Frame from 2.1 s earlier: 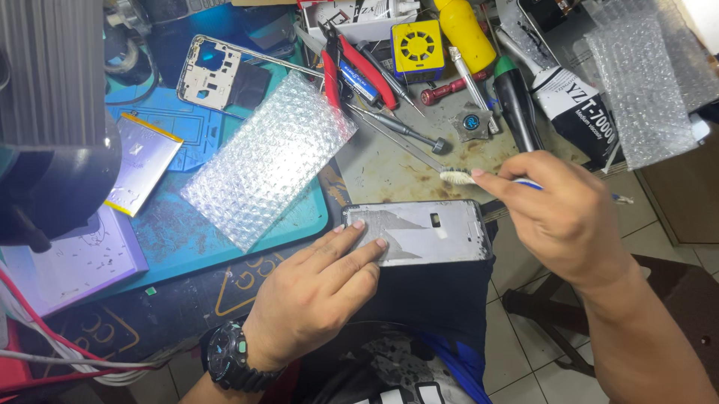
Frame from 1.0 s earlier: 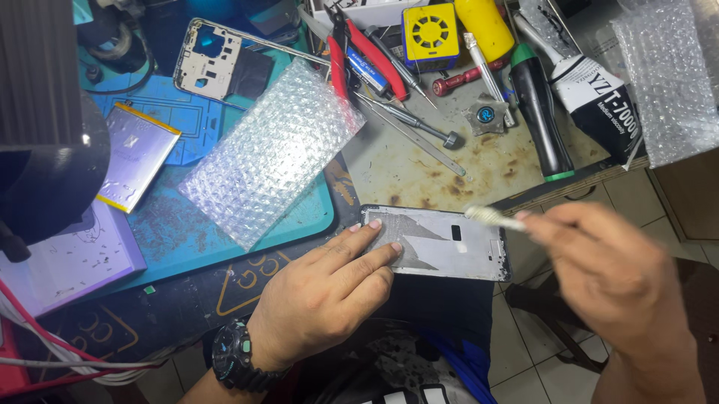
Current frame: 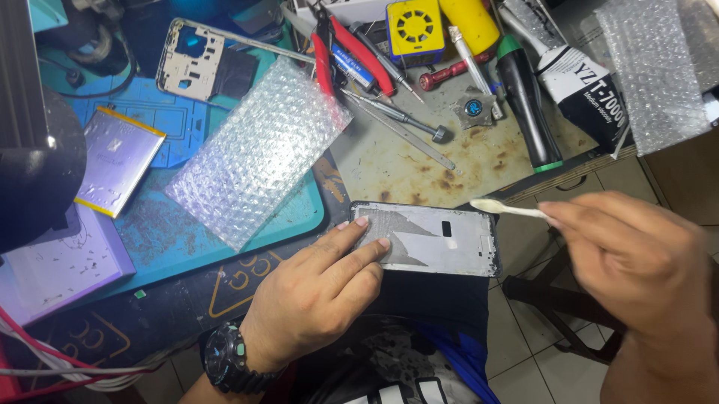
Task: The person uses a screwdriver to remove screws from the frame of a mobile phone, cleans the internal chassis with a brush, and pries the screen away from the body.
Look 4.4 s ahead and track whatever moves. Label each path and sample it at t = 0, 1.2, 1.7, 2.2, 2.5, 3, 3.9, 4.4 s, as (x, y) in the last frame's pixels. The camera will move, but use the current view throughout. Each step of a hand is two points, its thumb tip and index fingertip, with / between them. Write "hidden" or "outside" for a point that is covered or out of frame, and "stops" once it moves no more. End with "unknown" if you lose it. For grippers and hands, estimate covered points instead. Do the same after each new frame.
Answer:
white and blue toothbrush: (537, 213) (529, 224) (537, 218) (505, 212) (498, 211) (515, 209) (473, 205) (427, 195)
right hand: (571, 214)/(557, 204) (545, 224)/(533, 210) (551, 221)/(539, 206) (523, 214)/(514, 198) (514, 211)/(501, 198) (532, 212)/(523, 197) (491, 208)/(480, 192) (449, 193)/(436, 185)

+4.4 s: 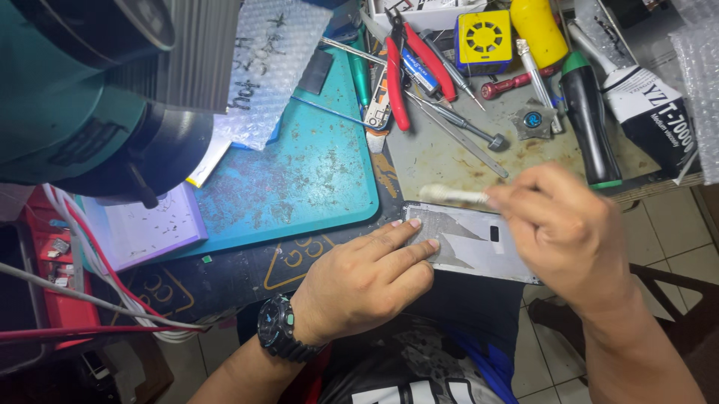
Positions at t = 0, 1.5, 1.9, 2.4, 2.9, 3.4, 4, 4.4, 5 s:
white and blue toothbrush: (481, 198) (433, 187) (467, 182) (425, 186) (441, 188) (431, 195) (579, 209) (509, 204) (527, 192)
grey phone chassis: (472, 241) (457, 247) (460, 242) (453, 249) (453, 247) (452, 249) (464, 238) stops
right hand: (503, 198)/(492, 189) (432, 198)/(431, 190) (455, 196)/(463, 192) (430, 202)/(430, 191) (440, 203)/(434, 192) (436, 203)/(438, 186) (541, 225)/(541, 197) (495, 211)/(498, 201) (502, 203)/(507, 190)

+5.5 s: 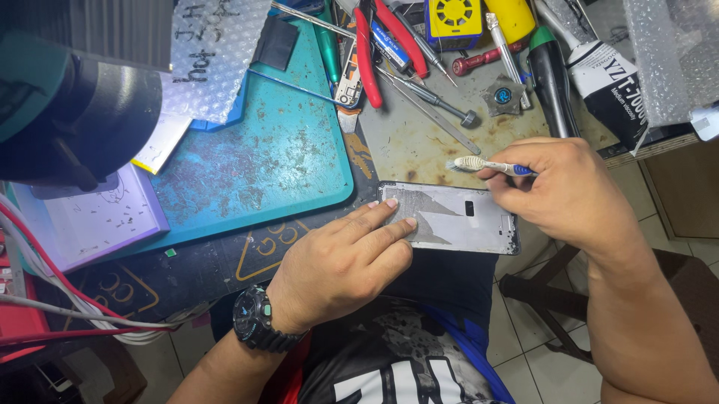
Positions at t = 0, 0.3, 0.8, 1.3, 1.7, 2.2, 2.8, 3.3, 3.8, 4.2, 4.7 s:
white and blue toothbrush: (509, 168) (534, 193) (520, 199) (551, 177) (525, 193) (456, 208) (463, 205) (581, 189) (546, 214) (558, 181) (539, 167)
grey phone chassis: (448, 218) (449, 219) (451, 220) (449, 177) (443, 167) (447, 170) (446, 169) (447, 167) (439, 172) (433, 173) (435, 177)
left hand: (394, 260)/(395, 249) (394, 262)/(394, 251) (399, 261)/(400, 261) (372, 171)/(376, 156) (375, 166)/(375, 148) (377, 165)/(377, 150) (374, 164)/(374, 147) (380, 162)/(379, 143) (381, 163)/(377, 140) (376, 163)/(373, 143) (378, 166)/(374, 148)
right hand: (496, 186)/(487, 168) (500, 239)/(503, 184) (496, 258)/(501, 185) (539, 205)/(571, 162) (535, 198)/(543, 186) (481, 203)/(474, 193) (484, 219)/(475, 204) (597, 195)/(604, 184) (564, 215)/(568, 200) (572, 197)/(580, 187) (568, 166)/(580, 161)

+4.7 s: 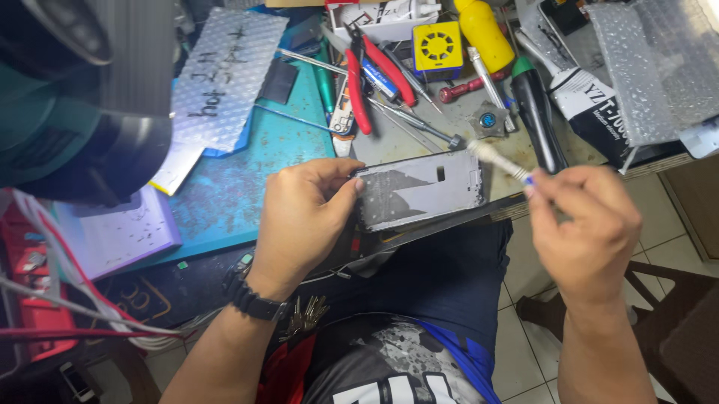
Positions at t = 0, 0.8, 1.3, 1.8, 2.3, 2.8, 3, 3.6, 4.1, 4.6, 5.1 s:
white and blue toothbrush: (525, 177) (488, 70) stops
grey phone chassis: (418, 190) (379, 218) (374, 182) (392, 188) stops
black phone screen panel: (569, 12) (569, 12) (569, 12) (569, 12) (569, 12) (569, 12) (569, 12) (583, 7) outside (506, 213) (450, 237)
left hand: (359, 180)/(356, 164) (305, 217)/(319, 199) (188, 316)/(178, 315) (326, 312)/(317, 296) (299, 311)/(298, 313) (301, 279)/(291, 280) (304, 278)/(293, 277) (296, 273)/(284, 268) (296, 272)/(282, 265) (413, 253)/(439, 221) (379, 240)/(409, 224)
right hand: (543, 175)/(552, 170) (422, 246)/(385, 180) (396, 217)/(380, 148) (481, 184)/(507, 173) (691, 189)/(669, 200) (658, 78)/(662, 55) (576, 62)/(599, 25) (560, 43)/outside outside (597, 212)/(549, 160) (514, 267)/(489, 239)

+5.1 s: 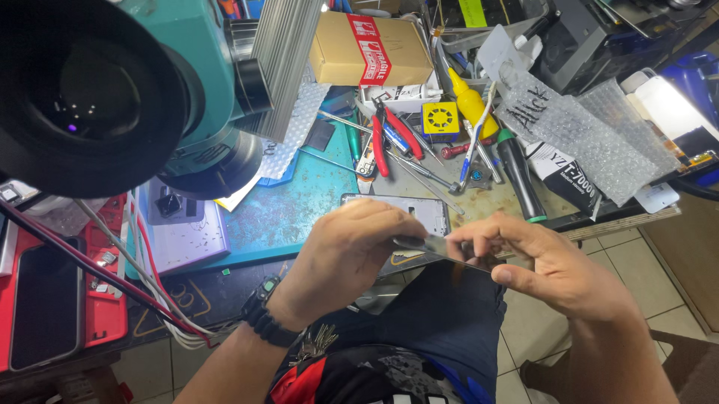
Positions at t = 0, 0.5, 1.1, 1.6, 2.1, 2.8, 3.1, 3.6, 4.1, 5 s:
grey phone chassis: (399, 210) (394, 222) (400, 218) (420, 232) (425, 247) (448, 266) (447, 270) (426, 277) (438, 273) (431, 289)
black phone screen panel: (449, 251) (428, 193) (439, 196) (417, 225) (418, 244) (438, 269) (436, 273) (426, 275) (433, 282) hidden
left hand: (394, 248)/(418, 234) (374, 252)/(361, 173) (372, 248)/(354, 162) (397, 267)/(359, 164) (400, 291)/(357, 178) (384, 280)/(396, 240) (384, 276)/(391, 246) (371, 275)/(375, 248) (378, 277)/(380, 254) (372, 307)/(368, 291)
right hand: (500, 277)/(481, 262) (450, 231)/(459, 212) (467, 236)/(469, 206) (442, 265)/(441, 220) (447, 280)/(436, 240) (455, 299)/(454, 267) (451, 306)/(450, 273) (478, 275)/(479, 257) (484, 288)/(493, 271) (497, 261)/(431, 274)

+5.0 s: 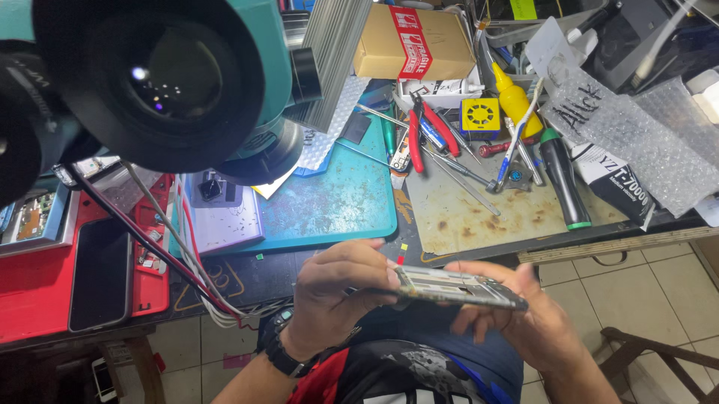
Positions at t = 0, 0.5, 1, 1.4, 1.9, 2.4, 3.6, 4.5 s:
grey phone chassis: (455, 287) (431, 268) (433, 279) (433, 281) (442, 293) (446, 291) (440, 289) (434, 287)
left hand: (395, 298)/(393, 282) (404, 278)/(379, 200) (416, 285)/(410, 217) (424, 291)/(416, 229) (427, 301)/(426, 249) (436, 300)/(436, 250) (421, 280)/(415, 271) (423, 277)/(413, 272)
right hand: (527, 263)/(456, 272) (457, 319)/(458, 294) (431, 302)/(429, 275) (430, 298)/(427, 280) (434, 294)/(430, 285) (438, 290)/(433, 280) (439, 295)/(436, 270) (440, 292)/(434, 265)

